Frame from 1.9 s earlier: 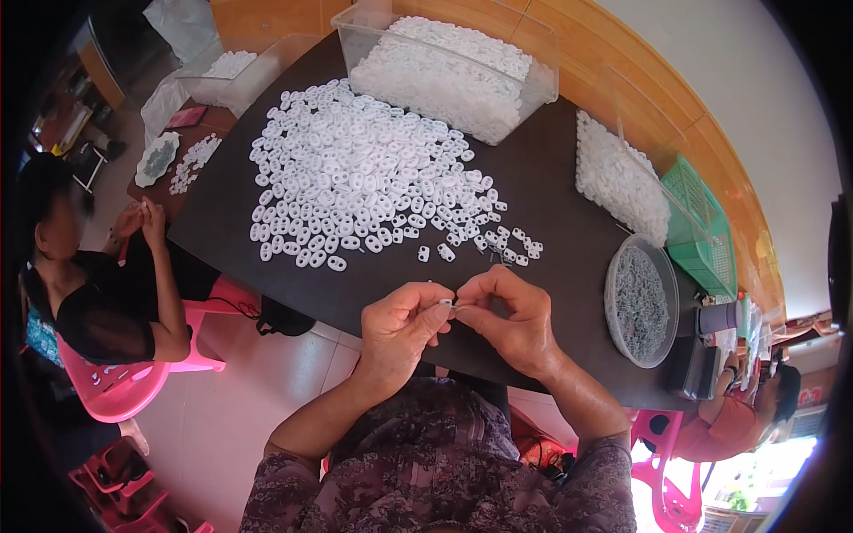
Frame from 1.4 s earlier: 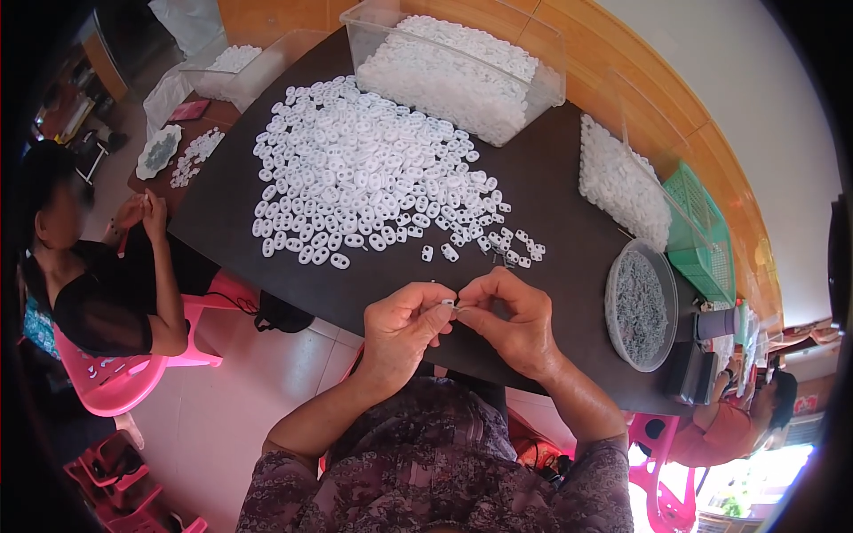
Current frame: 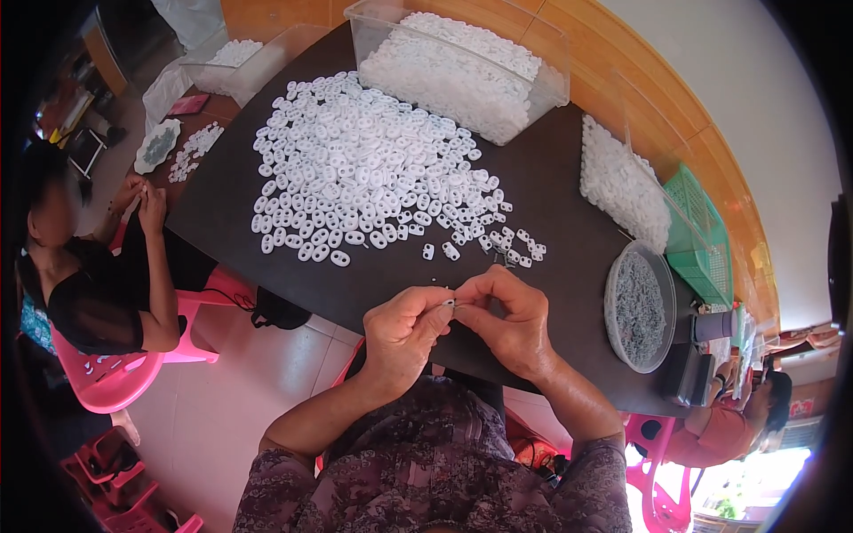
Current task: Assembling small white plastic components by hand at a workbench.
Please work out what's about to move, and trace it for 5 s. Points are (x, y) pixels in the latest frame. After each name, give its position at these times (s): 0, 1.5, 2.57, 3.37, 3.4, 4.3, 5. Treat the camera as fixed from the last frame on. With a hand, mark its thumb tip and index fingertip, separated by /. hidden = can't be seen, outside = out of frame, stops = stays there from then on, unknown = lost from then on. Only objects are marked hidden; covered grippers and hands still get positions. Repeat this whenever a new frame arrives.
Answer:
small white two-hole plastic insert: (449, 304) (442, 299) (424, 288) (439, 289) (441, 292) (438, 295) (441, 287)
tiny metal spring: (456, 304) (449, 299) (438, 288) (449, 290) (450, 292) (443, 291) hidden
left hand: (449, 308)/(451, 296) (440, 302)/(445, 288) (421, 292)/(428, 272) (437, 293)/(437, 280) (439, 295)/(438, 281) (438, 294)/(433, 289) (439, 296)/(440, 266)
right hand: (460, 309)/(463, 298) (454, 301)/(459, 298) (440, 224)/(426, 217) (472, 277)/(462, 266) (472, 277)/(462, 266) (461, 285)/(455, 271) (454, 301)/(451, 273)

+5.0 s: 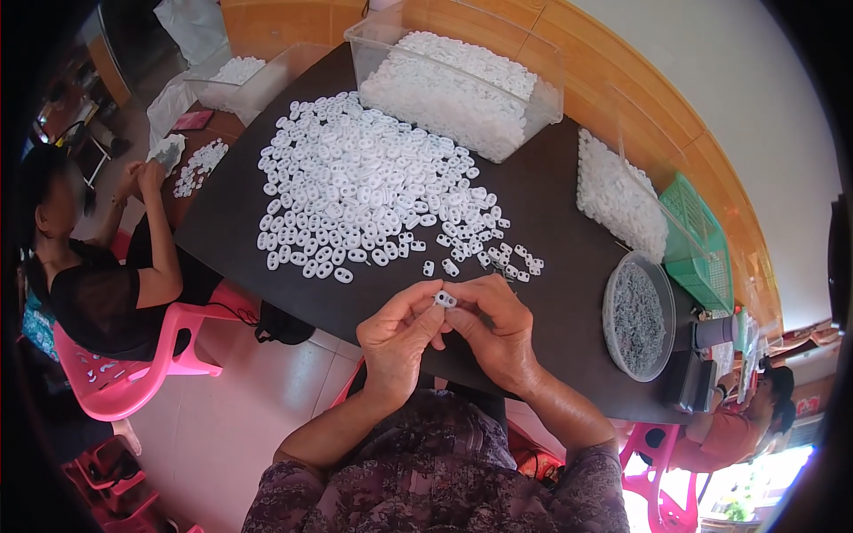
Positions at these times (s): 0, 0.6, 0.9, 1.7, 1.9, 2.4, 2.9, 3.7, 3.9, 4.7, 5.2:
small white two-hole plastic insert: (441, 301) (448, 313) (446, 315) (446, 317) (449, 320) (455, 329) hidden hidden hidden hidden hidden
white oval plastic shell: (446, 298) (452, 308) (450, 311) (446, 311) (449, 318) (455, 326) (657, 185) hidden hidden hidden hidden
small white two-hole plastic insert: (428, 268) (428, 268) (428, 268) (428, 268) (428, 268) (428, 268) hidden hidden hidden (453, 310) (455, 318)
left hand: (440, 310)/(440, 281) (438, 316)/(442, 294) (437, 323)/(441, 300) (436, 322)/(438, 290) (440, 328)/(444, 299) (446, 336)/(449, 310) (421, 278)/(430, 260) (433, 300)/(429, 291) (444, 312)/(440, 304) (455, 313)/(461, 303) (454, 321)/(459, 309)
right hand: (454, 314)/(450, 287) (452, 327)/(457, 292) (451, 326)/(455, 294) (442, 329)/(452, 299) (441, 327)/(456, 306) (446, 330)/(461, 312) (663, 185)/(662, 183) (523, 302)/(521, 292) (515, 299)/(517, 293) (479, 322)/(478, 314) (472, 325)/(474, 310)

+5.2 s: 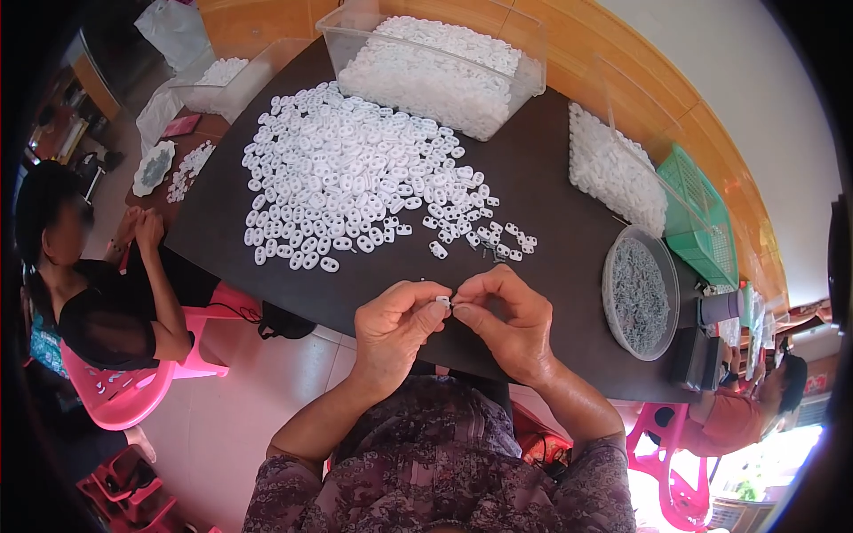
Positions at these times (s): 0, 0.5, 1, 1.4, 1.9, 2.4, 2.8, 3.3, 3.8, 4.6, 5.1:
small white two-hole plastic insert: (443, 302) (440, 302) (439, 303) (438, 304) (439, 306) (433, 302) (435, 303) (426, 301) (421, 315) (419, 303) (430, 295)
tiny metal spring: (452, 305) (451, 308) (447, 306) (447, 306) (446, 307) (442, 303) (442, 302) (438, 301) (433, 315) (429, 299) (438, 291)
left hand: (443, 306)/(448, 293) (442, 306)/(445, 296) (440, 306)/(444, 297) (441, 308)/(443, 298) (441, 310)/(442, 300) (434, 306)/(436, 293) (439, 307)/(438, 295) (425, 307)/(430, 287) (420, 319)/(426, 300) (416, 305)/(421, 287) (429, 299)/(432, 283)

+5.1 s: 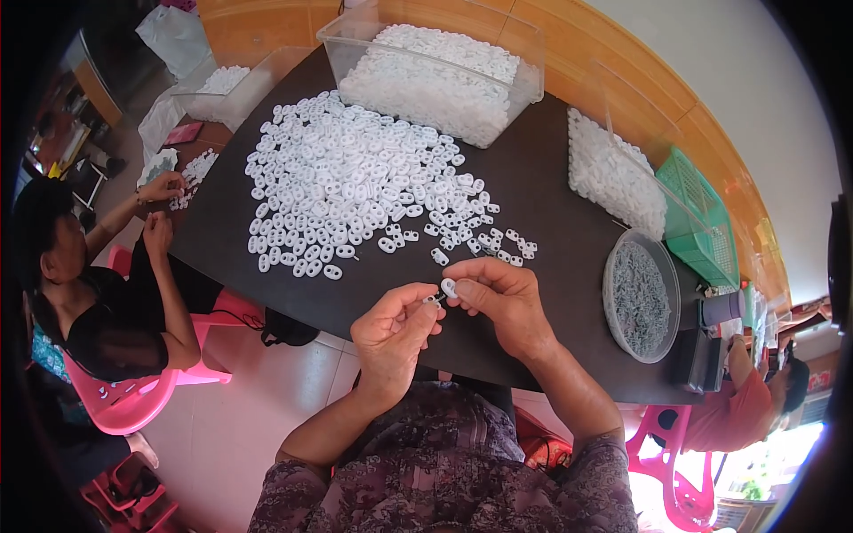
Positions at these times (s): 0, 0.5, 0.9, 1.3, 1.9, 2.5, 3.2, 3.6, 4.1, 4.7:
small white two-hole plastic insert: (432, 301) (428, 303) (430, 303) (435, 299) (442, 306) (441, 314) (436, 322) (437, 324) (440, 325) (432, 323)
white oval plastic shell: (449, 288) (440, 290) (442, 292) (440, 295) (444, 301) (443, 309) (436, 318) (437, 322) (440, 323) (432, 322)
left hand: (431, 305)/(433, 289) (429, 306)/(430, 289) (434, 309)/(432, 282) (437, 307)/(433, 278) (432, 307)/(436, 284) (431, 318)/(435, 290) (424, 330)/(428, 307) (413, 329)/(424, 311) (422, 330)/(431, 317) (410, 310)/(425, 309)
right hand: (460, 286)/(449, 274) (451, 292)/(443, 280) (453, 293)/(449, 282) (454, 298)/(446, 285) (445, 317)/(450, 286) (440, 326)/(449, 292) (429, 330)/(442, 299) (422, 333)/(440, 304) (429, 330)/(444, 306) (424, 332)/(437, 301)

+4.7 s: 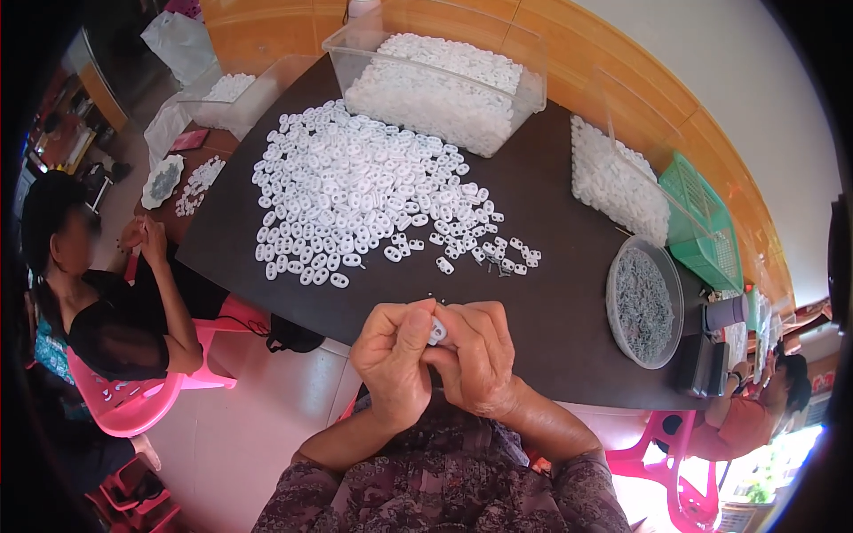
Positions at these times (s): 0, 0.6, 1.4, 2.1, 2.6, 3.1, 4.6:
small white two-hole plastic insert: (436, 332) (445, 339) (443, 345) (451, 343) (670, 151) hidden hidden
white oval plastic shell: (436, 330) (445, 337) (443, 344) (451, 342) (670, 151) hidden hidden
left hand: (414, 320)/(429, 318) (429, 347)/(433, 323) (434, 353)/(431, 334) (439, 350)/(442, 330) (401, 293)/(398, 269) (428, 277)/(444, 261) (448, 311)/(448, 309)
right hand: (428, 341)/(441, 310) (432, 347)/(446, 316) (431, 349)/(443, 323) (445, 343)/(454, 319) (675, 158)/(676, 148) (553, 224)/(547, 211) (494, 304)/(494, 299)

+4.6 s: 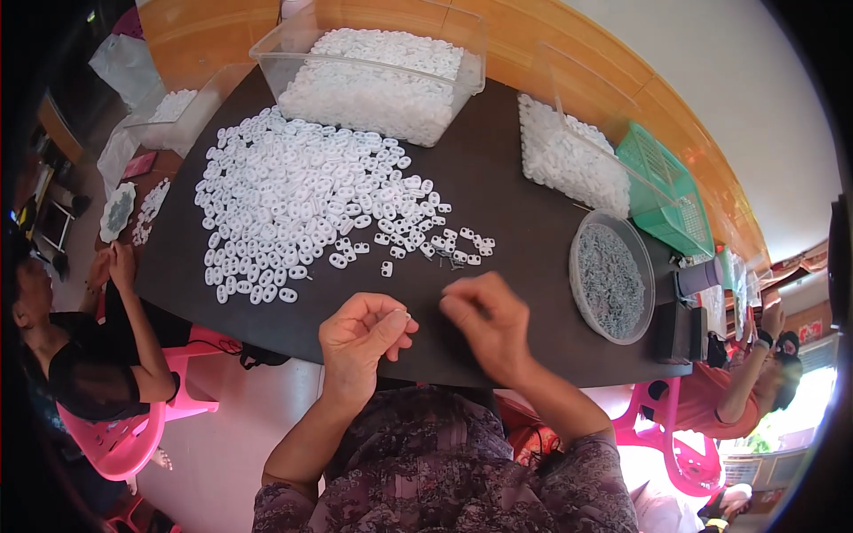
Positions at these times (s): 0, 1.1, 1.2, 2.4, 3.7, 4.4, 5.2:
small white two-hole plastic insert: (401, 313) (409, 321) (408, 321) hidden (388, 291) (402, 311) (404, 314)
tiny metal spring: hidden hidden hidden (421, 284) (431, 297) (415, 308) (412, 313)
left hand: (404, 313)/(404, 310) (406, 320)/(407, 316) (405, 320)/(406, 316) (410, 289)/(409, 287) (398, 294)/(405, 285) (404, 311)/(411, 298) (403, 315)/(408, 305)
right hand: (453, 299)/(452, 294) (468, 280)/(468, 273) (467, 280)/(468, 274) (427, 289)/(429, 276) (441, 300)/(434, 289) (424, 311)/(423, 293) (421, 314)/(421, 300)

